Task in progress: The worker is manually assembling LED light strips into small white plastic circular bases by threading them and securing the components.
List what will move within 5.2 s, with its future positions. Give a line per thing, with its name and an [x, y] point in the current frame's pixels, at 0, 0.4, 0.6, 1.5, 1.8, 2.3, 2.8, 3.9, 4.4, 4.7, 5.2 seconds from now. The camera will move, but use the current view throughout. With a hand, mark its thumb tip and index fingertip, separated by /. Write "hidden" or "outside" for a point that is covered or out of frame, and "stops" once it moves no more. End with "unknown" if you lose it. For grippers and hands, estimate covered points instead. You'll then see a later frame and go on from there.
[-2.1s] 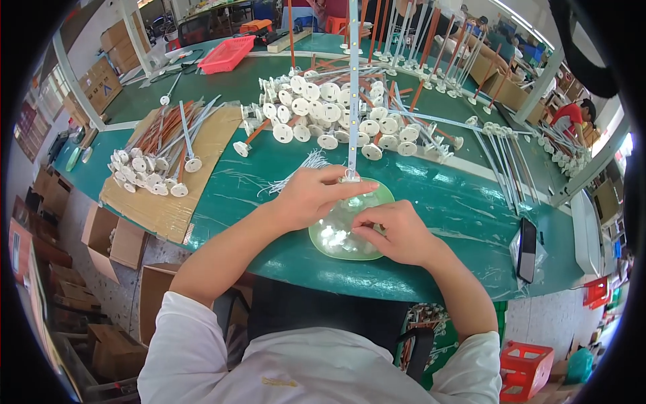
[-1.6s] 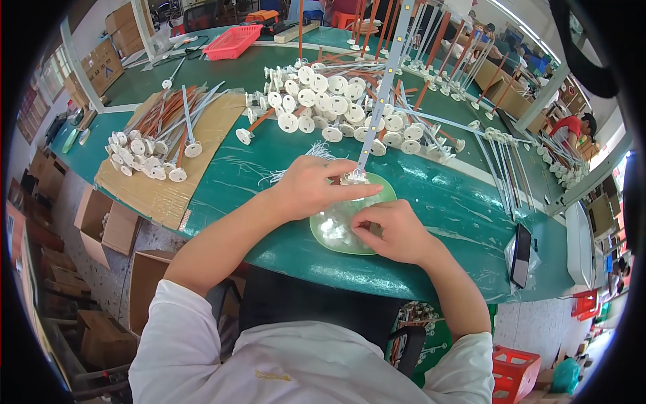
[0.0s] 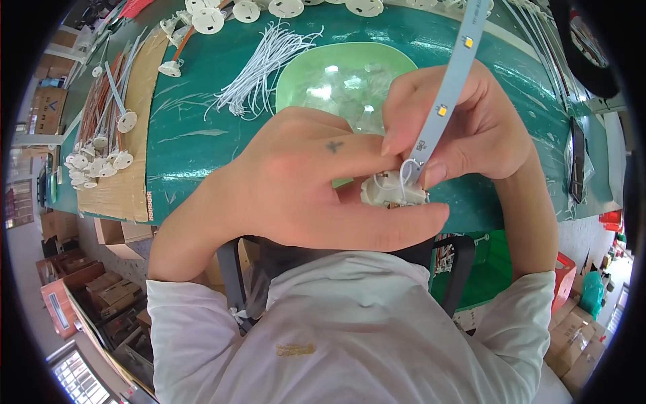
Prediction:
LED strip with round white base: [430, 136] [430, 136] [429, 138] [429, 139] [431, 137] [429, 138] [347, 38] [263, 7] [240, 52] stops
left hand: [377, 198]/[420, 211] [372, 202]/[415, 213] [368, 204]/[413, 216] [371, 204]/[414, 218] [374, 201]/[417, 216] [375, 197]/[418, 208] [337, 115]/[397, 94] [346, 89]/[357, 11] [348, 100]/[356, 22] [349, 95]/[357, 19] [352, 102]/[359, 26]
right hand: [437, 202]/[404, 146] [434, 203]/[408, 155] [434, 206]/[409, 158] [431, 210]/[409, 160] [433, 206]/[410, 161] [433, 205]/[408, 158] [375, 114]/[373, 94] [386, 89]/[378, 71] [390, 100]/[404, 89] [386, 109]/[396, 101] [385, 105]/[397, 93]

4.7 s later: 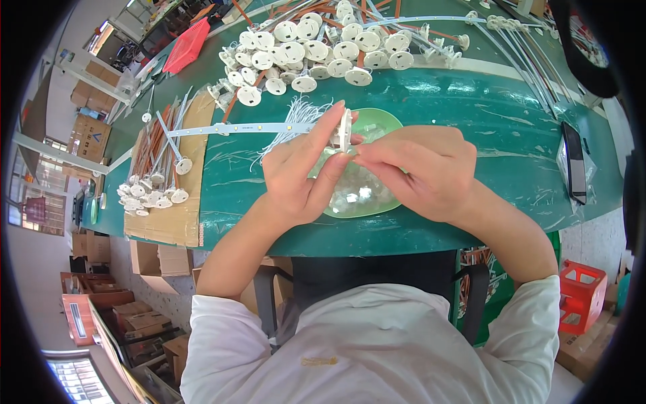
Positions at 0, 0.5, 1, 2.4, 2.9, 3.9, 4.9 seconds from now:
LED strip with round white base: [278, 128] [278, 128] [280, 124] [192, 79] [149, 162] hidden hidden
LED strip with round white base: hidden hidden hidden hidden hidden [263, 25] [346, 112]
left hand: [348, 150]/[343, 101] [350, 155]/[345, 105] [348, 157]/[351, 110] [234, 101]/[242, 79] [171, 181]/[180, 169] [259, 34]/[258, 26] [345, 156]/[348, 135]
right hand: [370, 157]/[371, 151] [368, 155]/[372, 145] [373, 153]/[366, 146] [380, 136]/[373, 115] [369, 154]/[367, 146] [369, 167]/[367, 160] [371, 153]/[364, 143]

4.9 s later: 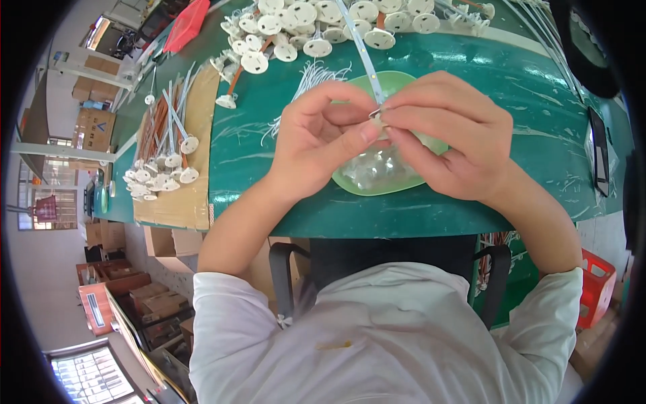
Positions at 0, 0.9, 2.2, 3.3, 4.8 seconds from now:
LED strip with round white base: [371, 77] [353, 73] [370, 96] [365, 85] [358, 78]
left hand: [371, 128]/[373, 104] [355, 125]/[329, 49] [378, 163]/[370, 61] [381, 149]/[362, 50] [378, 138]/[357, 51]
right hand: [400, 125]/[396, 114] [405, 118]/[403, 106] [402, 133]/[406, 127] [404, 125]/[398, 103] [418, 67]/[416, 58]

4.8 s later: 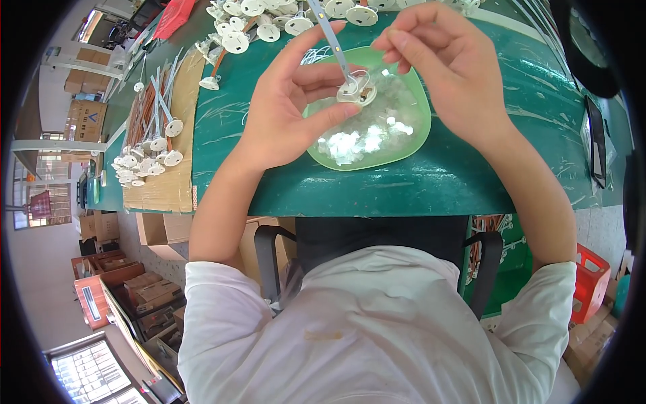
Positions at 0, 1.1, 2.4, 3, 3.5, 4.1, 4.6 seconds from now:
LED strip with round white base: [337, 50] [270, 33] [358, 70] [359, 77] [366, 76] [306, 36] [319, 38]
left hand: [358, 111]/[337, 24] [311, 57]/[256, 13] [362, 136]/[354, 38] [360, 142]/[355, 47] [361, 144]/[352, 38] [325, 80]/[277, 14] [331, 87]/[292, 18]

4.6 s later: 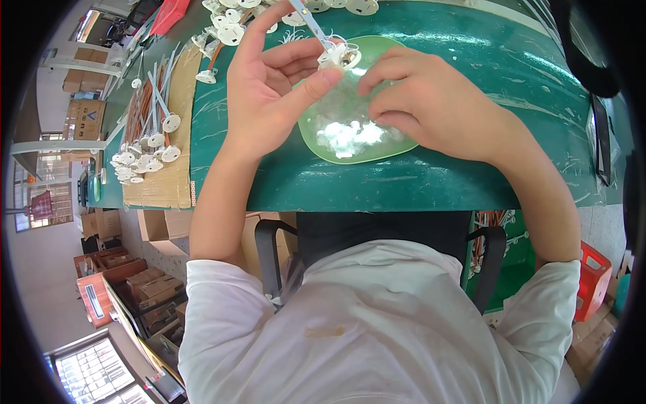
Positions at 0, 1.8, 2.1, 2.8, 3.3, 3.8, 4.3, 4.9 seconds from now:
LED strip with round white base: [315, 28] [269, 73] [269, 86] [266, 76] [269, 77] [252, 62] [125, 112] hidden
left hand: [329, 78]/[287, 8] [329, 101]/[340, 30] [347, 94]/[334, 28] [331, 85]/[328, 27] [337, 91]/[329, 29] [335, 68]/[331, 26] [148, 131]/[144, 132] [218, 19]/[200, 10]
right hand: [390, 116]/[385, 111] [378, 91]/[363, 76] [380, 75]/[373, 67] [373, 71]/[362, 59] [376, 70]/[366, 64] [363, 62]/[357, 53] [365, 84]/[408, 95] [363, 100]/[397, 105]

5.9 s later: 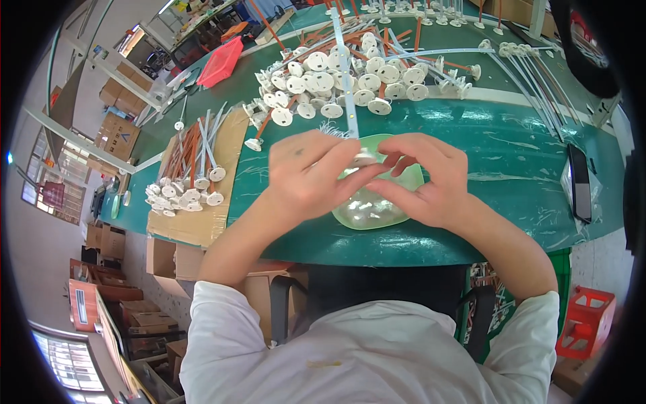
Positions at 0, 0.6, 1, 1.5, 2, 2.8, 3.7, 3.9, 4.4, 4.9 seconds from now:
LED strip with round white base: [350, 106] [370, 129] [368, 129] [376, 126] [381, 131] [391, 146] [386, 144] [386, 142] [385, 140] [394, 137]
left hand: [371, 164]/[360, 147] [383, 174]/[388, 144] [382, 172]/[384, 142] [371, 176]/[358, 108] [378, 180]/[385, 129] [378, 195]/[389, 149] [380, 188]/[385, 124] [377, 188]/[381, 122] [379, 185]/[387, 124] [381, 188]/[386, 128]
right hand: [378, 178]/[388, 155] [395, 162]/[391, 149] [392, 163]/[385, 153] [400, 155]/[393, 150] [396, 155]/[391, 136] [399, 163]/[392, 160] [454, 107]/[442, 101] [460, 95]/[451, 87] [453, 84]/[447, 81] [398, 159]/[392, 151]

